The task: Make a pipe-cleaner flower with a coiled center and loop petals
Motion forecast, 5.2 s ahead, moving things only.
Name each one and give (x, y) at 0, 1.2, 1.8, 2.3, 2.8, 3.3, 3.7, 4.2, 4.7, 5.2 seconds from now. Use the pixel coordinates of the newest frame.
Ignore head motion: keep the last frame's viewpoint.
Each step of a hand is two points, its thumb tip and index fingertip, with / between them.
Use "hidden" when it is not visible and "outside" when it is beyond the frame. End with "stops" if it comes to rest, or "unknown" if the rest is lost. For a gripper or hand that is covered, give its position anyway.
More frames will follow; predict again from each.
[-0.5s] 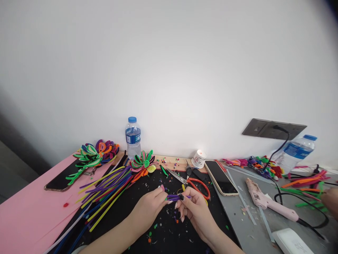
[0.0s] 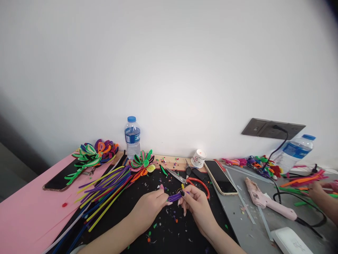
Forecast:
purple pipe cleaner: (175, 198) (177, 197) (177, 195) (178, 197) (174, 190) (172, 195) (174, 199) (179, 223) (176, 228) (177, 218)
left hand: (170, 200)/(166, 207) (166, 197)/(168, 205) (167, 194)/(167, 210) (168, 195)/(165, 211) (165, 187)/(164, 199) (166, 189)/(163, 204) (166, 191)/(160, 202) (172, 213)/(163, 221) (175, 222)/(167, 233) (175, 212)/(171, 227)
right hand: (182, 191)/(183, 196) (186, 186)/(189, 198) (186, 188)/(189, 196) (187, 190)/(189, 196) (181, 194)/(184, 203) (182, 204)/(180, 211) (190, 189)/(184, 191) (174, 218)/(174, 218) (167, 226)/(176, 232) (172, 211)/(176, 226)

